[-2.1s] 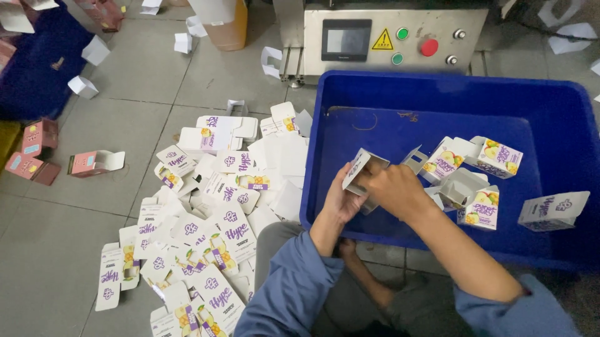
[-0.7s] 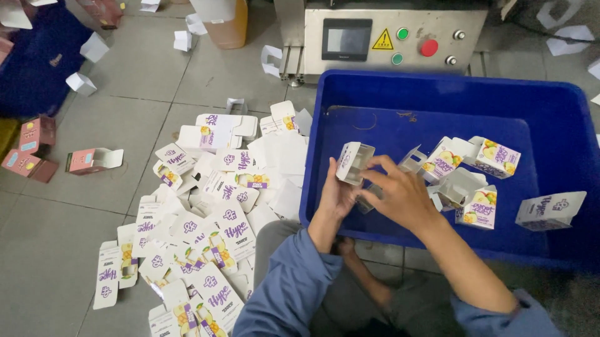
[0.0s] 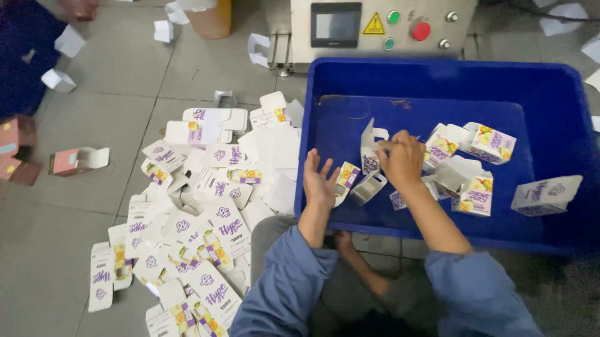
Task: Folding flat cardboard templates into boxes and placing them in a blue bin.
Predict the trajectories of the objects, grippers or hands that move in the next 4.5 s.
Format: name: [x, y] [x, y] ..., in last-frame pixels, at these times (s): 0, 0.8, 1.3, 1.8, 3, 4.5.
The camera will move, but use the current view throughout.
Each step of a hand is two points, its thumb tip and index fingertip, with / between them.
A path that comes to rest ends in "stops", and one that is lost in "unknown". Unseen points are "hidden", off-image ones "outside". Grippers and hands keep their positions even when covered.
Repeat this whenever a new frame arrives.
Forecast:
white and purple juice carton: hidden [228, 197] [203, 202] [282, 215] [381, 214] [390, 234]
left hand: [309, 154]/[313, 149] [239, 193]/[217, 177] [185, 191]/[184, 188] [260, 208]/[254, 204] [387, 215]/[378, 198] [380, 228]/[384, 204]
right hand: [380, 153]/[381, 149] [349, 200]/[354, 203] [346, 202]/[349, 202] [291, 249]/[305, 184] [390, 216]/[402, 183] [404, 231]/[401, 210]

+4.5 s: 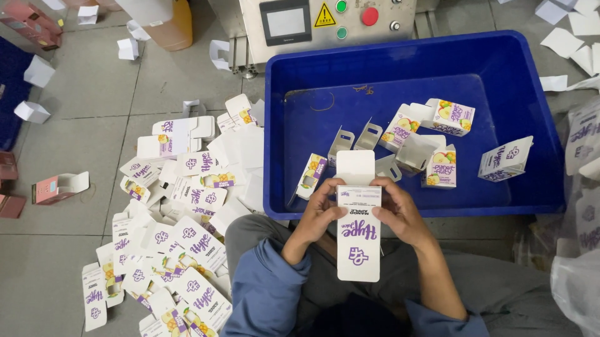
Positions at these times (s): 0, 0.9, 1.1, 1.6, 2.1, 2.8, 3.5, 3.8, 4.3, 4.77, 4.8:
white and purple juice carton: [358, 215] [359, 192] [357, 197] [360, 198] [360, 199] [358, 199] [314, 172] [329, 174] [328, 167] [314, 153] [318, 148]
plain white cardboard insert: hidden hidden hidden hidden hidden hidden hidden [228, 215] [243, 212] [230, 190] [257, 179]
left hand: [347, 211]/[349, 187] [373, 226]/[340, 164] [364, 220]/[341, 165] [363, 225]/[353, 170] [362, 224]/[350, 169] [365, 225]/[349, 170] [330, 178]/[294, 162] [346, 181]/[310, 154] [323, 178]/[296, 155] [328, 177]/[295, 154] [329, 177]/[293, 155]
right hand: [371, 210]/[368, 190] [366, 197]/[386, 166] [357, 207]/[374, 183] [375, 190]/[369, 178] [375, 190]/[367, 177] [355, 201]/[354, 180] [320, 183]/[322, 163] [242, 197]/[237, 202] [244, 206]/[234, 202] [267, 191]/[260, 174] [288, 185]/[283, 166]

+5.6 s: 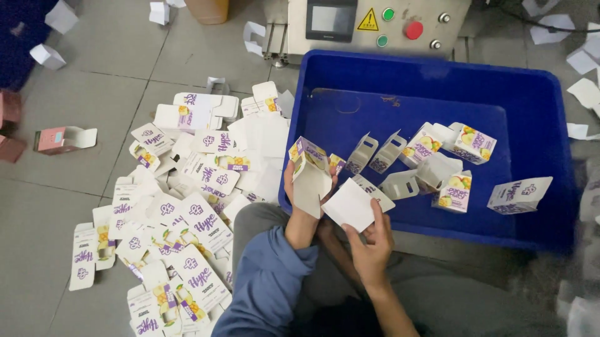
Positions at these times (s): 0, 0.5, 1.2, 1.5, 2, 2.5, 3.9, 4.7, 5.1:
white and purple juice carton: [310, 170] [310, 174] [313, 176] [313, 179] [308, 180] [328, 174] [339, 174] [361, 96] [349, 128]
plain white cardboard insert: [350, 205] [343, 215] [372, 213] [374, 211] [337, 218] [351, 193] [340, 190] hidden hidden
left hand: [290, 162]/[316, 151] [287, 160]/[320, 156] [296, 161]/[313, 157] [289, 166]/[327, 164] [285, 169]/[308, 168] [311, 167]/[329, 173] [323, 161]/[339, 170] [282, 162]/[287, 160] [292, 162]/[299, 158]
right hand: [346, 229]/[372, 201] [342, 229]/[352, 211] [382, 221]/[383, 201] [385, 223]/[387, 203] [336, 236]/[340, 217] [362, 200]/[359, 187] [345, 184]/[346, 192] [365, 121]/[360, 122] [354, 138]/[353, 135]

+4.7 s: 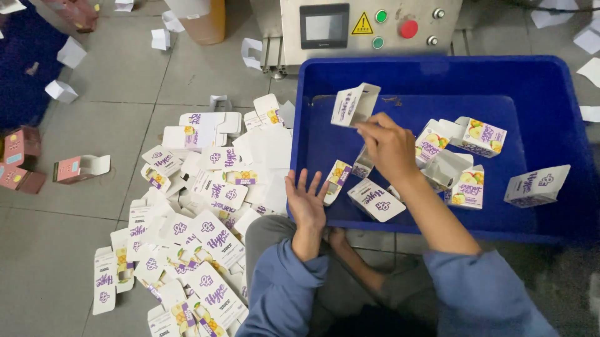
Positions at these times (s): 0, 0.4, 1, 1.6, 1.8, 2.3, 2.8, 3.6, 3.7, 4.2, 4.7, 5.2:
white and purple juice carton: [354, 105] [349, 136] [350, 143] stops
white and purple juice carton: [217, 240] [217, 240] [217, 240] [217, 240] [217, 240] [217, 240] [217, 240] [217, 240] [217, 240] [217, 240] [218, 235] [226, 203]
plain white cardboard insert: hidden hidden [268, 148] [269, 148] [261, 146] [351, 185] [366, 192] [377, 189] [382, 198] [382, 203] [369, 207] [375, 208]
left hand: [284, 176]/[290, 173] [294, 175]/[301, 170] [217, 196]/[220, 185] [210, 200]/[214, 193] [213, 193]/[218, 186] [335, 186]/[340, 180] [364, 195]/[356, 186] [373, 199]/[371, 191] [368, 204]/[371, 195] [257, 226]/[226, 209] [241, 238]/[188, 237] [217, 208]/[186, 183]
right hand: [360, 129]/[356, 131] [354, 145]/[353, 142] [278, 168]/[274, 172] [277, 167]/[270, 154] [262, 167]/[257, 162] [369, 181]/[361, 176] [379, 194]/[375, 188] [377, 197]/[380, 181] [406, 200]/[381, 176] [376, 211]/[384, 178] [360, 215]/[372, 182] [363, 215]/[376, 183]

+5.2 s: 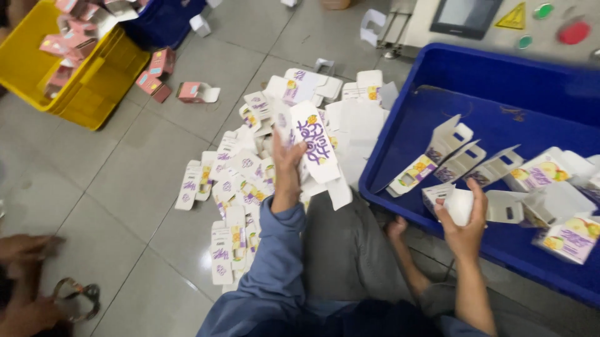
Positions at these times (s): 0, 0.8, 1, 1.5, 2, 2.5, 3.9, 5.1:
white and purple juice carton: [314, 147] [445, 187] [518, 190] [449, 177] [442, 196] [450, 208] [452, 214] [471, 211]
plain white cardboard insert: [458, 206] [479, 199] [491, 205] [524, 219] [513, 222] [500, 216] [498, 209] [521, 207]
left hand: [305, 148]/[284, 118] [440, 159]/[432, 160] [459, 195]/[450, 147] [460, 202]/[420, 143] [429, 167]/[442, 162] [439, 179]/[453, 175] [450, 194]/[458, 157] [482, 250]/[477, 170]
right hand: [441, 209]/[470, 182] [436, 208]/[461, 192] [488, 211]/[564, 203] [529, 218]/[533, 190] [522, 224]/[526, 189] [483, 208]/[483, 200] [478, 204]/[481, 196] [499, 207]/[499, 196]

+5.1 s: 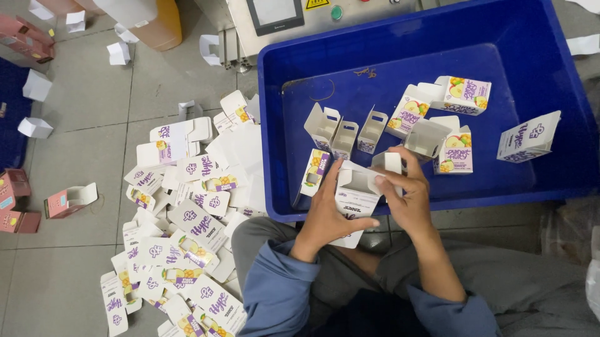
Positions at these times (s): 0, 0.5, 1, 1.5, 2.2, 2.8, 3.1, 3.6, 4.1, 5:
white and purple juice carton: [357, 194] [353, 194] [351, 192] [343, 192] [343, 191] [346, 190] [346, 191] [321, 179] [317, 173] [324, 176]
plain white cardboard insert: [391, 168] [388, 186] [385, 179] [375, 185] [376, 188] [375, 188] [396, 181] [428, 170] [387, 183] [330, 188]
left hand: [378, 226]/[342, 157] [365, 218]/[341, 160] [364, 215]/[337, 157] [361, 207]/[317, 152] [362, 208]/[321, 155] [358, 204]/[342, 167] [357, 201]/[338, 168] [303, 160]/[317, 163] [300, 163]/[317, 164] [306, 165]/[326, 167]
right hand: [377, 177]/[371, 168] [367, 196]/[367, 177] [367, 187]/[356, 177] [362, 194]/[353, 175] [369, 203]/[345, 182] [366, 202]/[347, 186] [359, 205]/[337, 190] [449, 158]/[433, 144] [376, 194]/[385, 172] [341, 194]/[329, 189]

